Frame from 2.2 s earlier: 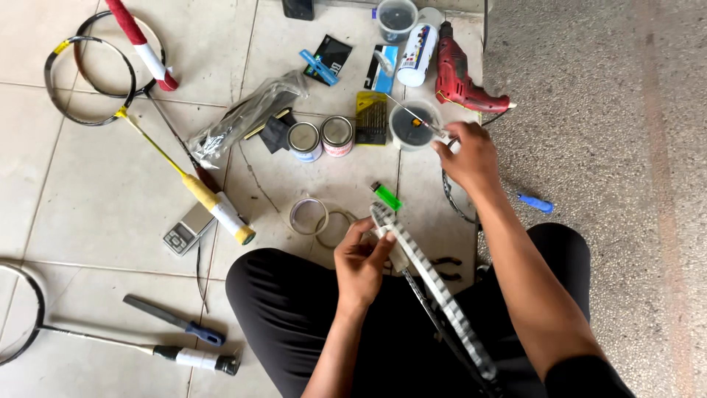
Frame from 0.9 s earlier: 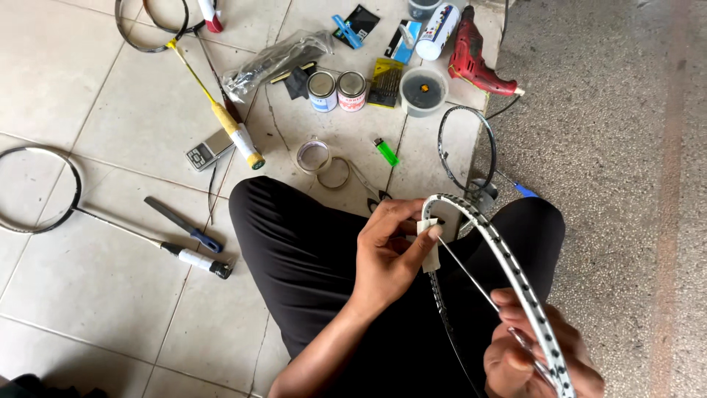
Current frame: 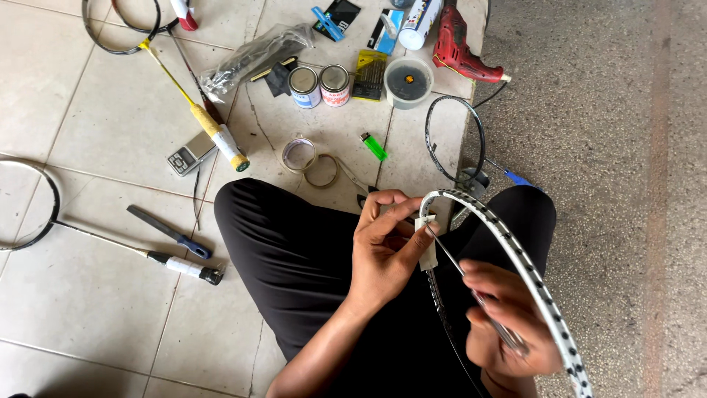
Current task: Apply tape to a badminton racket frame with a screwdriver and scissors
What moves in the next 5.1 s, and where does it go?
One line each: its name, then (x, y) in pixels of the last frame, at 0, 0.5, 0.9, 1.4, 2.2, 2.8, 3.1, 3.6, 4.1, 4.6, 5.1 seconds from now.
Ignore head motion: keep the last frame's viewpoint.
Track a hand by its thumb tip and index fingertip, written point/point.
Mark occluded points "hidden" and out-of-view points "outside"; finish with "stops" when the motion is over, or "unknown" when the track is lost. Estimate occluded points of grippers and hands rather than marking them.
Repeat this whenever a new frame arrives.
white and black badminton racket with orange grip: (529, 279) (540, 288) (558, 290) (566, 291) (571, 294) (562, 293) (563, 290) (558, 291) stops
thin screwdriver with translucent handle: (477, 293) (498, 307) (520, 325) (520, 322) (516, 323) (511, 327) (519, 329) (514, 329) (507, 326) (512, 331) (511, 338)
strip of off-white masking tape: (426, 243) (445, 243) (451, 240) (456, 241) (455, 242) (458, 240) (457, 240) (458, 241) (459, 241) (457, 241) (454, 243)
left hand: (434, 227)/(426, 203) (453, 233)/(446, 205) (461, 235)/(451, 201) (466, 234)/(459, 201) (464, 234)/(461, 202) (464, 238)/(461, 200) (463, 239)/(460, 198) (465, 241)/(462, 201) (464, 247)/(461, 202) stops
right hand: (485, 320)/(499, 306) (463, 330)/(494, 310) (551, 388)/(576, 375) (529, 363)/(551, 352) (511, 348)/(537, 342) (484, 343)/(516, 328) (538, 394)/(561, 375) (543, 373)/(576, 361) (472, 336)/(514, 323) (526, 374)/(553, 365) (519, 378)/(538, 369)

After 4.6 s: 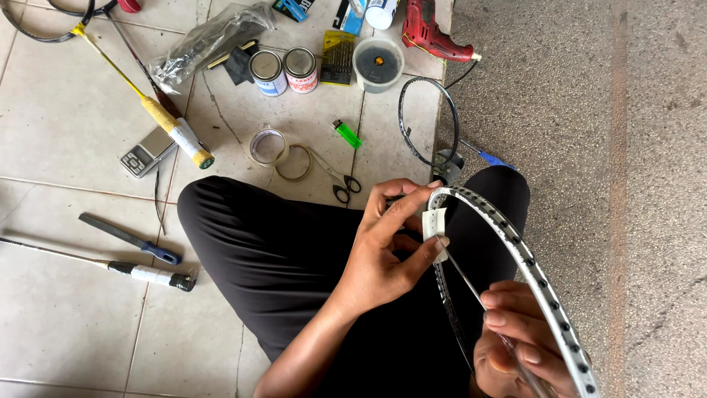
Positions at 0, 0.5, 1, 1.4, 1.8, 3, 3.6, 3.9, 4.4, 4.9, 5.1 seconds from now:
white and black badminton racket with orange grip: (538, 281) (534, 283) (471, 282) (428, 291) (421, 296) (445, 293) (451, 293) (453, 294) (464, 292) (467, 293) (477, 294)
thin screwdriver with translucent handle: (495, 323) (493, 328) (446, 326) (407, 347) (412, 342) (448, 333) (432, 333) (456, 338) (454, 341) (450, 342) (456, 345)
strip of off-white masking tape: (435, 234) (432, 236) (388, 247) (354, 262) (357, 261) (382, 250) (386, 250) (386, 251) (389, 252) (394, 253) (397, 256)
left hand: (440, 240)/(437, 190) (438, 241)/(435, 192) (395, 253)/(384, 206) (364, 267)/(343, 220) (365, 267)/(343, 222) (393, 263)/(373, 213) (396, 262)/(377, 212) (398, 268)/(379, 212) (401, 271)/(384, 215) (402, 272)/(384, 213) (405, 274)/(391, 215)
right hand: (510, 365)/(537, 356) (503, 366)/(522, 359) (442, 355)/(457, 340) (399, 371)/(410, 358) (403, 362)/(416, 352) (443, 356)/(461, 335) (420, 352)/(436, 333) outside/(488, 368) (462, 384)/(473, 353) (424, 361)/(438, 337) (476, 391)/(503, 376)

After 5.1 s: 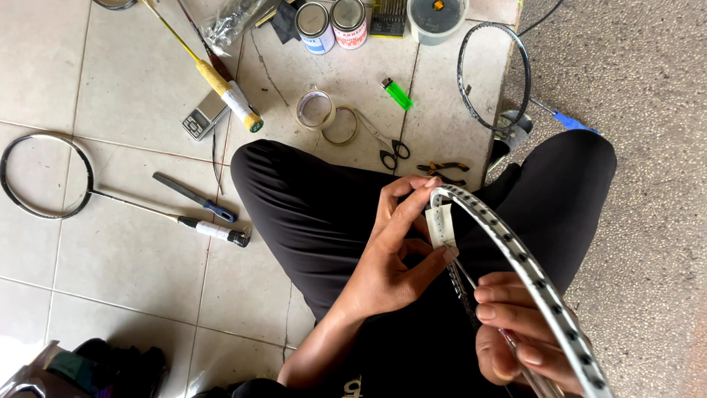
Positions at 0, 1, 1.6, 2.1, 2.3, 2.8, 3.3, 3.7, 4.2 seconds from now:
white and black badminton racket with orange grip: (534, 279) (559, 284) (550, 286) (549, 285) (551, 288) (570, 288) (556, 291) (550, 289) (537, 290)
thin screwdriver with translucent handle: (502, 329) (498, 342) (492, 342) (507, 339) (500, 342) (499, 342) (496, 346) (492, 344) (491, 344)
left hand: (450, 249)/(437, 185) (454, 259)/(443, 189) (453, 259)/(440, 189) (452, 273)/(438, 188) (451, 269)/(439, 190) stops
right hand: (520, 380)/(555, 372) outside/(531, 384) (498, 396)/(518, 371) outside/(552, 397) outside outside/(506, 349) outside/(532, 389) outside/(517, 365) outside/(543, 394)

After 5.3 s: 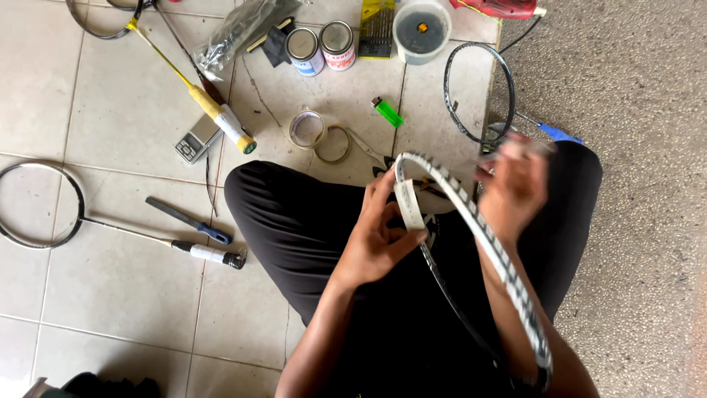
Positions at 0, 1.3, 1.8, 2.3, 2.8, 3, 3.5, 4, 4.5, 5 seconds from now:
white and black badminton racket with orange grip: (499, 256) (548, 160) (696, 193) outside (647, 262) (603, 254) outside (692, 290) (650, 281) (680, 285)
thin screwdriver with translucent handle: (517, 149) hidden (418, 134) stops
strip of off-white masking tape: (410, 206) (451, 118) (540, 124) (608, 161) (620, 208) (625, 226) (642, 221) (634, 217) (626, 220) (639, 215)
left hand: (423, 233)/(397, 168) (449, 148)/(445, 76) (525, 148)/(551, 69) (592, 173)/(639, 96) (638, 181)/(660, 110) (652, 188)/(655, 155) (652, 219)/(671, 182) (657, 188)/(655, 184) (654, 186)/(659, 181) (660, 186)/(678, 178)
right hand: (525, 162)/(526, 149) (454, 139)/(454, 141) (543, 151)/(540, 158) (615, 188)/(612, 191) (658, 253)/(641, 250) (640, 248)/(630, 253) (633, 247)/(622, 247) (620, 243)/(611, 251) (612, 246)/(599, 247) (623, 244)/(620, 255)

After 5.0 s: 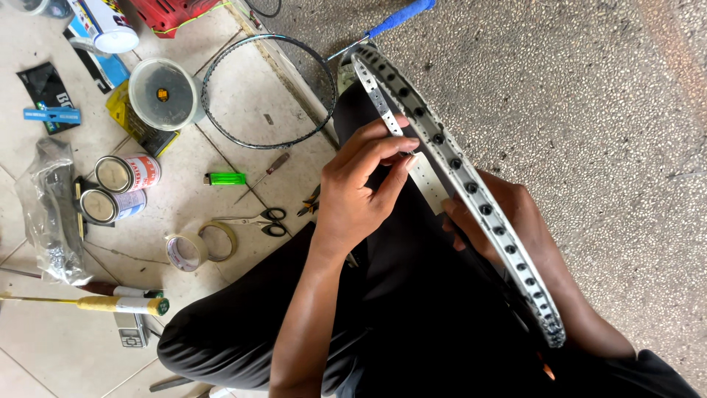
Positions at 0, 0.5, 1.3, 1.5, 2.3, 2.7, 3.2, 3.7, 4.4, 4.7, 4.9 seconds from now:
white and black badminton racket with orange grip: (503, 238) (506, 238) (541, 228) (537, 229) (510, 230) (533, 224) (374, 294) (372, 278) (354, 290) (347, 300) (348, 291)
strip of off-white masking tape: (429, 184) (424, 184) (434, 196) (424, 197) (419, 192) (415, 185) (382, 183) (300, 242) (317, 316) (326, 313) (329, 302)
left hand: (414, 155)/(417, 144) (409, 155)/(413, 144) (433, 222)/(410, 130) (412, 192)/(412, 170) (399, 177)/(390, 174) (401, 170)/(386, 134) (363, 175)/(344, 151) (285, 251)/(266, 254) (272, 363)/(278, 348) (289, 351)/(277, 332) (280, 334)/(276, 308)
right hand: (447, 207)/(453, 218) (445, 197)/(458, 218) (439, 203)/(433, 206) (433, 200)/(432, 208) (431, 200)/(438, 193) (424, 198)/(425, 201) (400, 188)/(404, 190) (310, 239)/(317, 226) (345, 267)/(345, 272) (336, 340)/(320, 296) (331, 310)/(318, 287)

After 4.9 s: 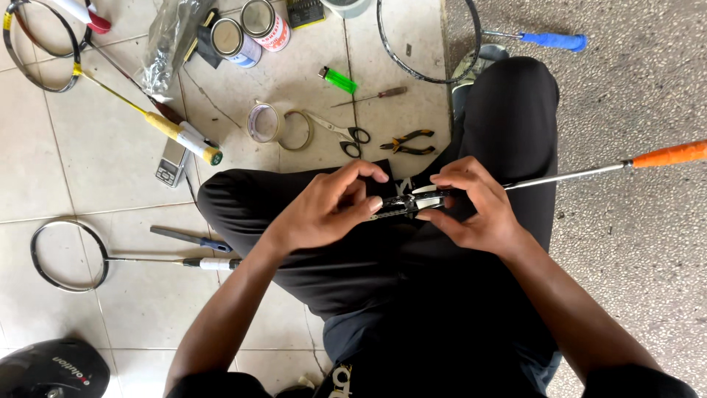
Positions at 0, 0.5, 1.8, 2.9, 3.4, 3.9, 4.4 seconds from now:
white and black badminton racket with orange grip: (458, 195) (454, 201) (452, 198) (398, 169) (395, 155) (377, 176) (373, 206)
strip of off-white masking tape: (429, 199) (419, 206) (396, 205) (347, 164) (350, 161) (327, 200) (330, 231)
left hand: (375, 199)/(383, 176) (386, 204)/(424, 170) (374, 199)/(385, 195) (347, 179)/(333, 151) (325, 161)/(329, 152) (315, 204)/(316, 194) (311, 245)/(314, 220)
right hand: (421, 210)/(432, 177) (449, 177)/(423, 181) (429, 201)/(408, 191) (367, 154)/(358, 147) (368, 156)/(365, 150) (346, 206)/(332, 196) (354, 238)/(340, 228)

